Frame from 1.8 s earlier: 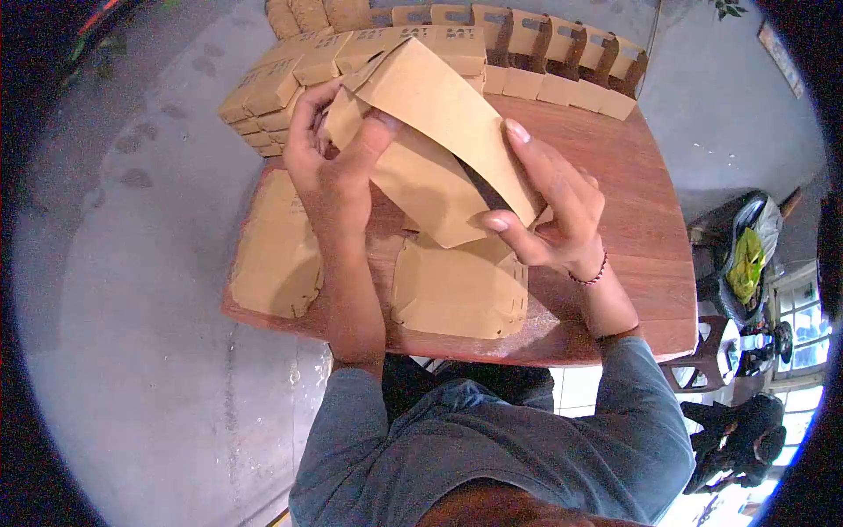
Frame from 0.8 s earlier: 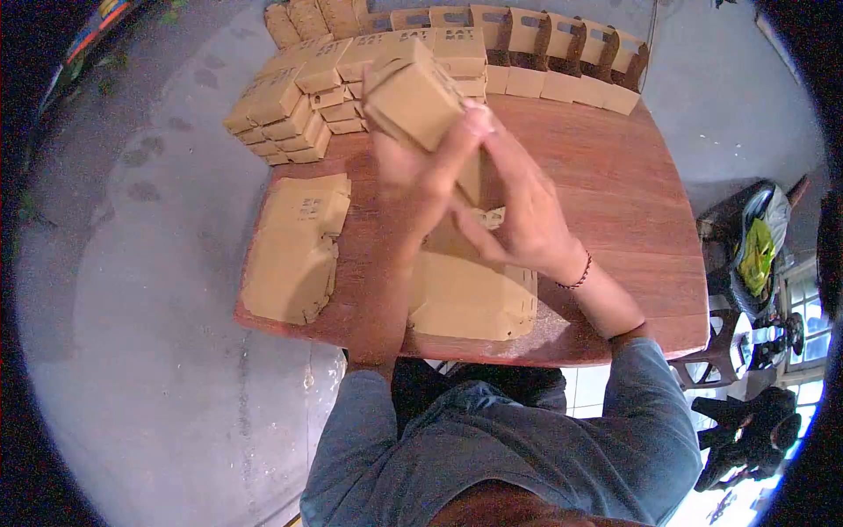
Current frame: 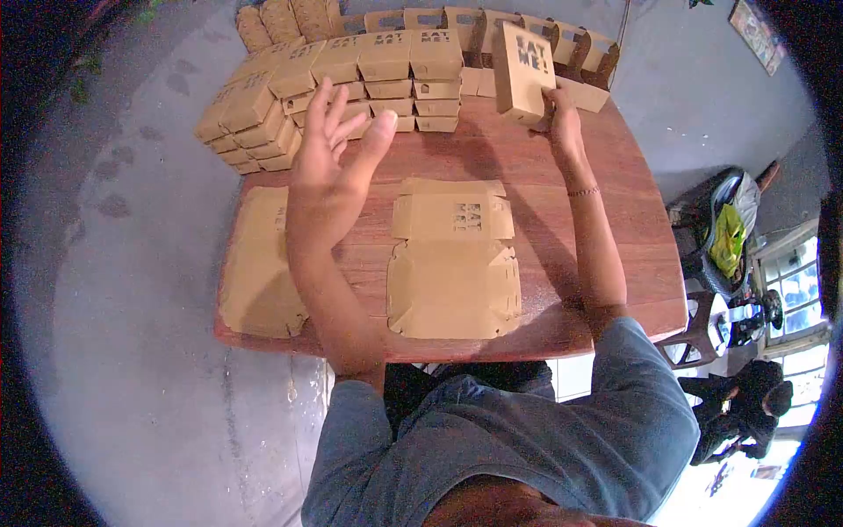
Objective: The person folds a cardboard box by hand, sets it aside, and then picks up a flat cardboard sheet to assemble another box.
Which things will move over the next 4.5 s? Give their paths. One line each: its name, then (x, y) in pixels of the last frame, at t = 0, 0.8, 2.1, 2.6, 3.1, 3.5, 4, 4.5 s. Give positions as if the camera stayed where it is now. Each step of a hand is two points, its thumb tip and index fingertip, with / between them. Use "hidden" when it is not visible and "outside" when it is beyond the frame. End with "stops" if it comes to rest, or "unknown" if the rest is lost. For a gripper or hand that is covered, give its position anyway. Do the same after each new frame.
folded brown EAT ME cardboard box: (524, 72) (476, 101) (487, 106) stops
brown die-cut EAT ME cardboard box blank: (453, 257) (453, 257) (453, 257) (467, 260) (378, 127) (481, 217) (521, 237) (523, 255)
left hand: (390, 117)/(325, 88) (412, 202)/(372, 125) (475, 346)/(494, 290) (472, 295)/(480, 270) (276, 103)/(281, 100) (472, 130)/(458, 143) (525, 167)/(513, 161) (527, 179)/(518, 168)
right hand: (547, 86)/(540, 81) (482, 103)/(495, 106) (545, 147)/(545, 154) (544, 152)/(546, 155) (574, 106)/(564, 103) (632, 148)/(596, 127) (559, 245)/(555, 152) (544, 220)/(550, 170)

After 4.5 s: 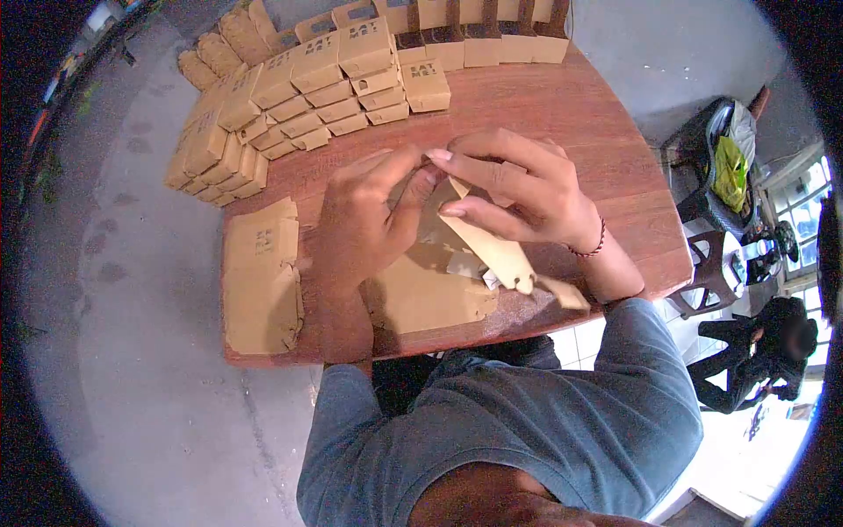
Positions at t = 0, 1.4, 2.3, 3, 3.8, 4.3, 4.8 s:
brown die-cut EAT ME cardboard box blank: (472, 240) (456, 190) (465, 203) (459, 179) (471, 182) (471, 218) (460, 137)
left hand: (431, 169)/(424, 158) (436, 162)/(437, 164) (462, 175)/(454, 179) (477, 189)/(466, 189) (485, 222)/(485, 194) (475, 206)/(469, 193) (241, 192)/(222, 172)
right hand: (455, 210)/(440, 157) (493, 174)/(457, 161) (501, 200)/(486, 184) (483, 202)/(512, 177) (493, 231)/(520, 219) (499, 230)/(527, 217) (543, 146)/(547, 146)

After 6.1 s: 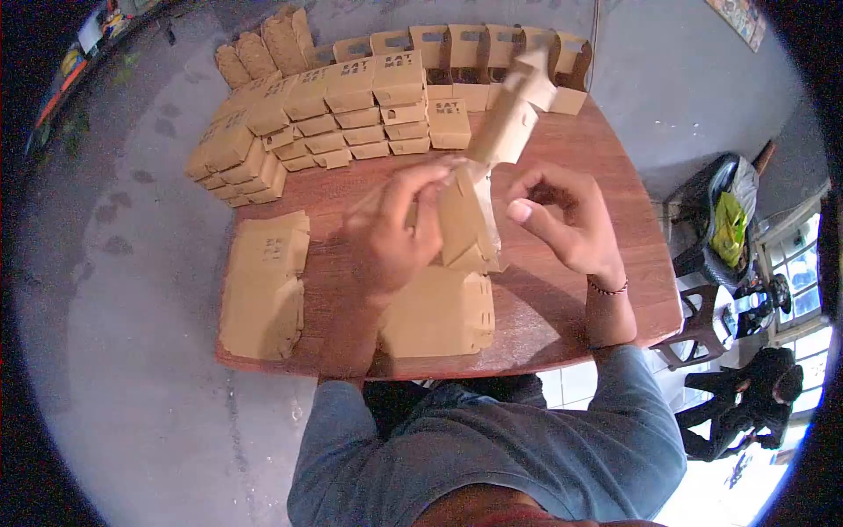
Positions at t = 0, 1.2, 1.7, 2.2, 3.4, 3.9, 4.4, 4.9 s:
brown die-cut EAT ME cardboard box blank: (474, 191) (485, 226) (489, 189) (507, 176) (465, 185) (385, 93) (419, 94) (448, 126)
left hand: (427, 177)/(429, 165) (439, 224)/(469, 211) (455, 203)/(470, 180) (448, 204)/(432, 194) (355, 170)/(360, 160) (314, 142)/(316, 134) (354, 133)/(367, 131) (424, 159)/(416, 149)
right hand: (505, 205)/(519, 211) (480, 200)/(475, 205) (482, 199)/(485, 165) (495, 220)/(485, 197) (543, 205)/(539, 177) (520, 185)/(531, 105) (531, 167)/(535, 144) (506, 209)/(507, 190)

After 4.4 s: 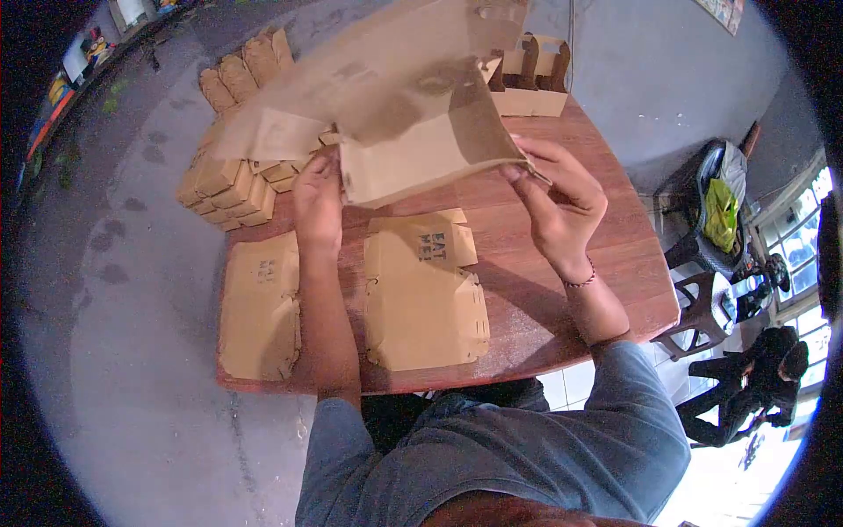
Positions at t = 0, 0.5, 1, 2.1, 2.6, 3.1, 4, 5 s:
brown die-cut EAT ME cardboard box blank: (395, 112) (425, 142) (405, 163) (403, 169) (402, 159) (402, 167) (406, 189) (425, 192)
left hand: (336, 154)/(349, 152) (404, 177)/(396, 166) (425, 192)/(436, 181) (420, 197)/(431, 179) (425, 200)/(415, 169) (448, 209)/(434, 170) (474, 229)/(467, 202) (458, 215)/(452, 179)
right hand: (509, 176)/(512, 153) (489, 219)/(487, 201) (453, 230)/(455, 217) (455, 221)/(445, 193) (460, 222)/(462, 165) (450, 199)/(455, 210) (466, 212)/(470, 233) (505, 200)/(499, 234)

